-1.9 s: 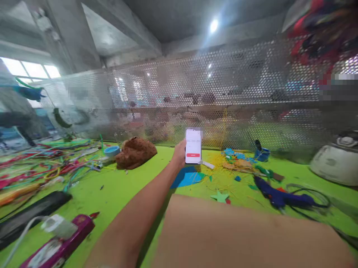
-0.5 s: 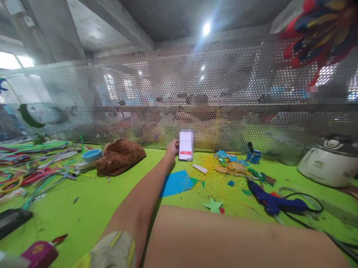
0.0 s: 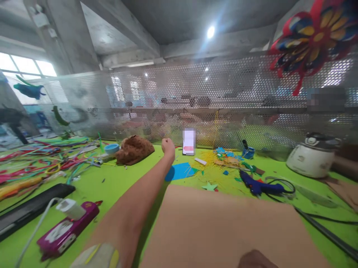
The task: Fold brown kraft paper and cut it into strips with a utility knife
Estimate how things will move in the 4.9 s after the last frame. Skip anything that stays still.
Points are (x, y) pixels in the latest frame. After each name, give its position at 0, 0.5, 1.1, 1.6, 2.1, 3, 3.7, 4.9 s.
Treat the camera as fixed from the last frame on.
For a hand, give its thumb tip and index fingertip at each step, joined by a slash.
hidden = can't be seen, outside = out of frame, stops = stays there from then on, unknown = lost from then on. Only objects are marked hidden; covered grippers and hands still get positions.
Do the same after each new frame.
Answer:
left hand: (171, 136)/(171, 135) (209, 180)/(207, 186) (225, 258)/(223, 231) (222, 260)/(223, 234) (225, 264)/(223, 237) (222, 261)/(223, 236) (218, 254)/(224, 235) (218, 258)/(220, 223)

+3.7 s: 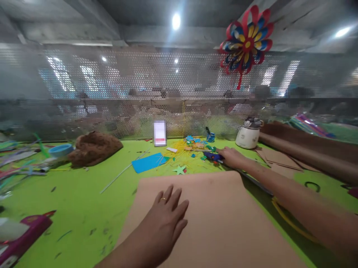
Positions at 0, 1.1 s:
left hand: (182, 221)/(188, 205) (183, 224)/(185, 198)
right hand: (217, 160)/(217, 156) outside

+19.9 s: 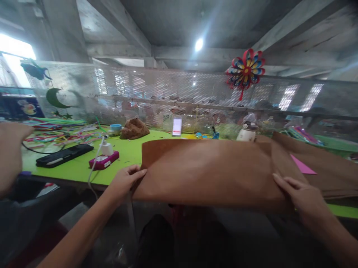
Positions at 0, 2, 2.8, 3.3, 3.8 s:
partly rolled brown kraft paper sheet: (207, 173) (210, 172) (205, 168) (207, 161) (206, 171)
left hand: (147, 171)/(142, 176) (195, 164)/(197, 150) (184, 165)/(192, 153) (188, 170)/(194, 162) (191, 172)/(195, 166)

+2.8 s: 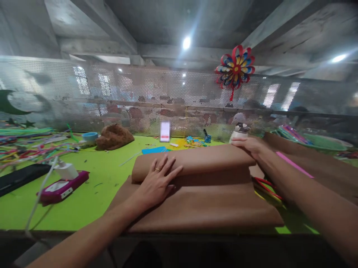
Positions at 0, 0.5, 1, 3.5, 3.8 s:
partly rolled brown kraft paper sheet: (199, 186) (200, 177) (200, 189) (196, 208) (192, 226)
left hand: (173, 183)/(182, 168) (178, 191)/(185, 178) (182, 192)/(187, 182) unknown

